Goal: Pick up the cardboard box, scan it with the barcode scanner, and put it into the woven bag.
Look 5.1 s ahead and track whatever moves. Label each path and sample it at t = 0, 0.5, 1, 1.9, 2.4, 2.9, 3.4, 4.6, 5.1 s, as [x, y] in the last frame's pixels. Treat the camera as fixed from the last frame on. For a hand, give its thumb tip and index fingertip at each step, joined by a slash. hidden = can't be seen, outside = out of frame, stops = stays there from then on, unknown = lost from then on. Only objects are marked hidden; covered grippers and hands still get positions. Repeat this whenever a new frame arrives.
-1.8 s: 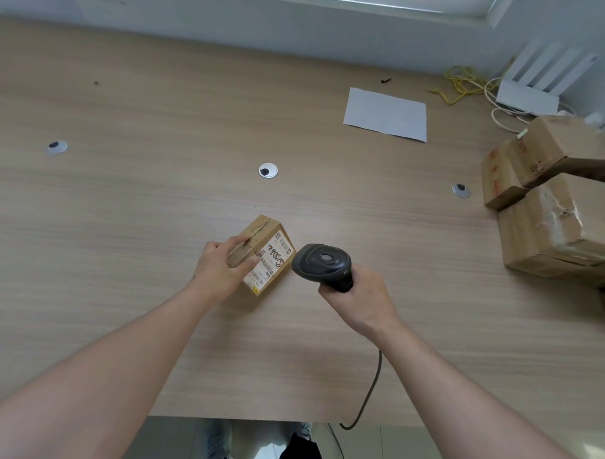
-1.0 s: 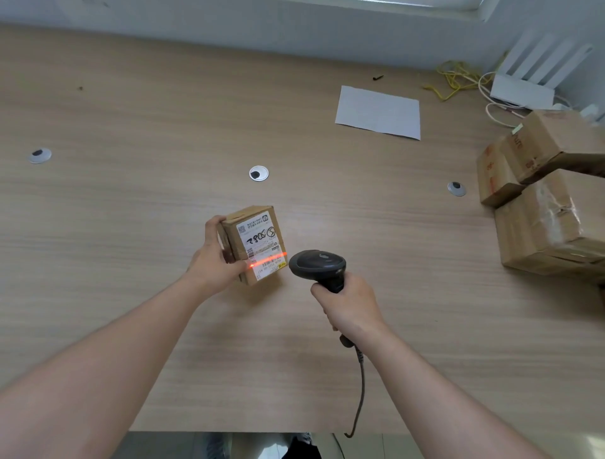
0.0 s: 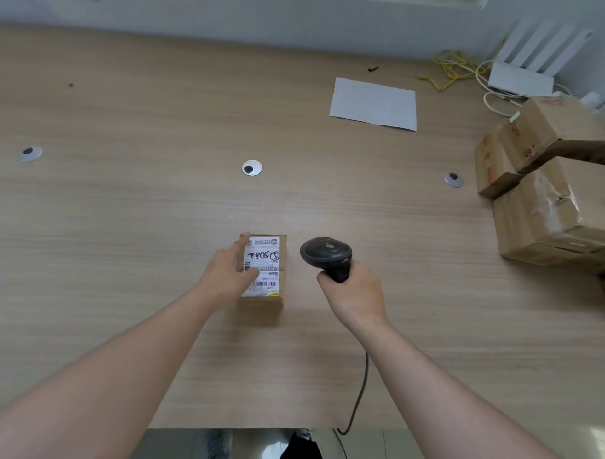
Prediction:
black barcode scanner: [328, 255] [331, 251] [272, 240] hidden outside outside outside hidden hidden
small cardboard box with white label: [263, 269] [268, 264] [190, 268] outside outside outside outside hidden hidden
left hand: [257, 269]/[248, 231] [290, 280]/[265, 241] [221, 284]/[185, 234] outside outside outside outside unknown
right hand: [326, 275]/[337, 285] [330, 270]/[339, 279] [278, 266]/[286, 278] unknown

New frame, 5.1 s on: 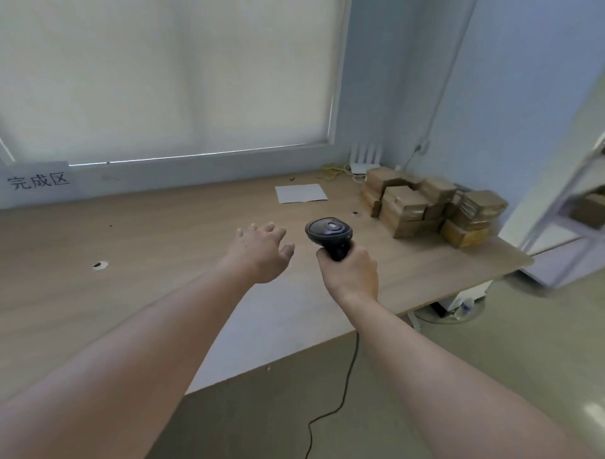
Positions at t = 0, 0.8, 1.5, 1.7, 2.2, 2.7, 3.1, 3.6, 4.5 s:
black barcode scanner: [330, 234] [470, 193] [455, 189] [449, 191] [448, 192] [452, 192] [443, 187] [411, 186] [327, 225]
cardboard box with blue-and-white label: [405, 203] [405, 203] [405, 203] [405, 203] [402, 202] [400, 205] [393, 209] [362, 212] [287, 258]
left hand: [291, 243]/[283, 230] [434, 200]/[426, 195] [430, 197]/[423, 198] [426, 199]/[420, 200] [429, 200]/[414, 198] [429, 205]/[414, 193] [421, 207]/[407, 194] [392, 210]/[379, 197] [311, 257]/[297, 244]
right hand: [324, 249]/[329, 255] [461, 200]/[462, 205] [449, 193]/[452, 197] [445, 195]/[447, 198] [444, 196]/[446, 198] [448, 197]/[451, 198] [440, 191]/[443, 194] [410, 190]/[413, 195] [327, 233]/[331, 234]

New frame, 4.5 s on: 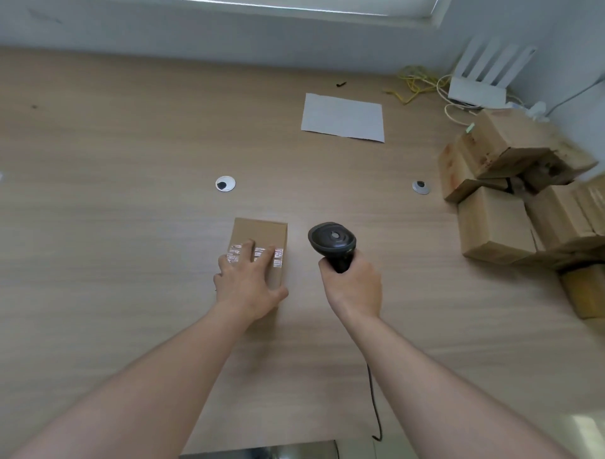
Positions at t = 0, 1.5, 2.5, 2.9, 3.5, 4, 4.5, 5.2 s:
black barcode scanner: [333, 241] [269, 235] [279, 223] [293, 226] [290, 220] [172, 211] outside hidden
cardboard box with blue-and-white label: [256, 257] [211, 244] [232, 250] [238, 260] [233, 261] [124, 265] outside hidden
left hand: [286, 287]/[272, 248] [192, 258]/[184, 221] [212, 264]/[204, 220] [227, 272]/[215, 228] [257, 268]/[230, 229] [147, 277]/[88, 223] outside unknown
right hand: [328, 259]/[335, 265] [269, 255]/[278, 263] [273, 242]/[280, 255] [290, 244]/[297, 254] [290, 239]/[298, 248] [183, 239]/[194, 252] outside unknown

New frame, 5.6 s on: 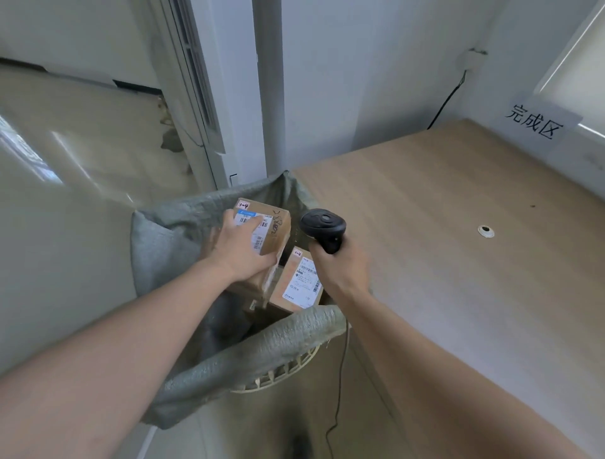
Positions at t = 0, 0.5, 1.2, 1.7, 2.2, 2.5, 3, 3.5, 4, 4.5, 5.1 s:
black barcode scanner: [323, 226] [290, 211] [289, 217] [289, 215] [308, 227] [322, 265] outside hidden hidden hidden hidden
cardboard box with blue-and-white label: [257, 242] [245, 239] [260, 256] [250, 271] [250, 271] hidden hidden hidden hidden hidden hidden
left hand: [281, 254]/[261, 215] [253, 242]/[250, 212] [257, 249]/[268, 225] [265, 236]/[276, 223] [276, 234]/[287, 217] [286, 249]/[302, 230] outside/[412, 456] unknown
right hand: [316, 240]/[322, 254] [284, 222]/[285, 230] [281, 227]/[281, 234] [282, 225]/[281, 233] [298, 238]/[296, 251] [306, 282]/[302, 292] outside unknown

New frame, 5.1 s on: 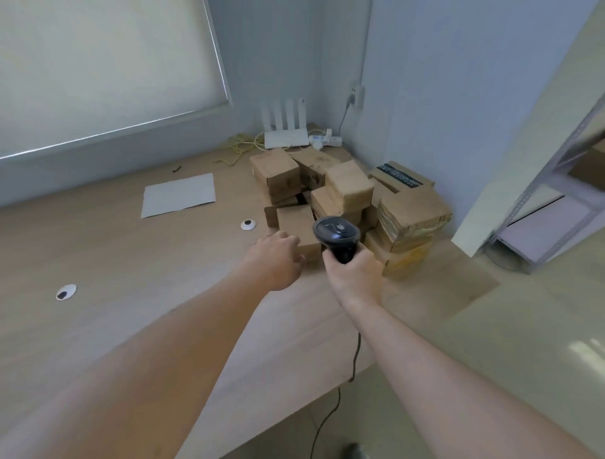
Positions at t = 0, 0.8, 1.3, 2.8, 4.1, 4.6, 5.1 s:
black barcode scanner: [337, 235] [337, 219] [339, 220] [222, 248] [105, 316] [87, 314] [82, 323]
taped cardboard box with handwritten label: [299, 229] [299, 229] [295, 230] [170, 300] [76, 361] [50, 369] [48, 353]
left hand: [302, 256]/[293, 249] [319, 237]/[304, 233] [322, 242]/[298, 226] [204, 305]/[173, 282] [61, 378]/[47, 352] [37, 393]/[18, 371] [9, 386]/outside
right hand: [327, 248]/[333, 251] [331, 228]/[335, 230] [333, 228]/[338, 231] [225, 265]/[236, 270] [104, 333]/[111, 338] [89, 329]/[96, 332] [85, 339]/[89, 344]

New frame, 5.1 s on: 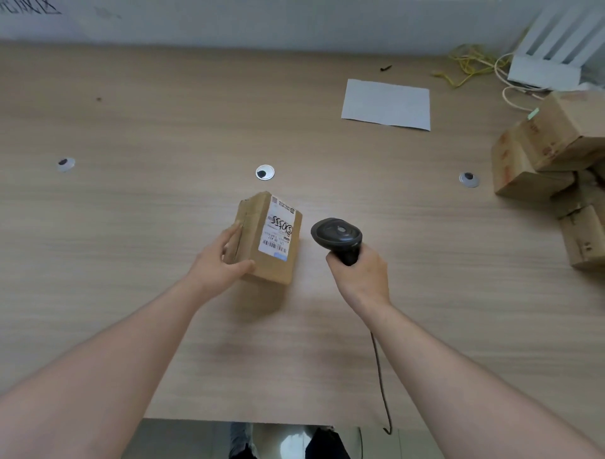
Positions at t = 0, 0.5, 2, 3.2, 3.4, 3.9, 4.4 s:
black barcode scanner: [337, 237] [329, 241] [347, 235] outside outside outside outside
taped cardboard box with handwritten label: [268, 238] [273, 221] [289, 265] outside outside outside outside
left hand: [253, 263]/[240, 220] [267, 261]/[245, 213] [319, 274]/[288, 240] outside outside outside outside
right hand: [335, 255]/[342, 264] [324, 260]/[328, 275] [345, 252]/[350, 258] outside outside outside outside

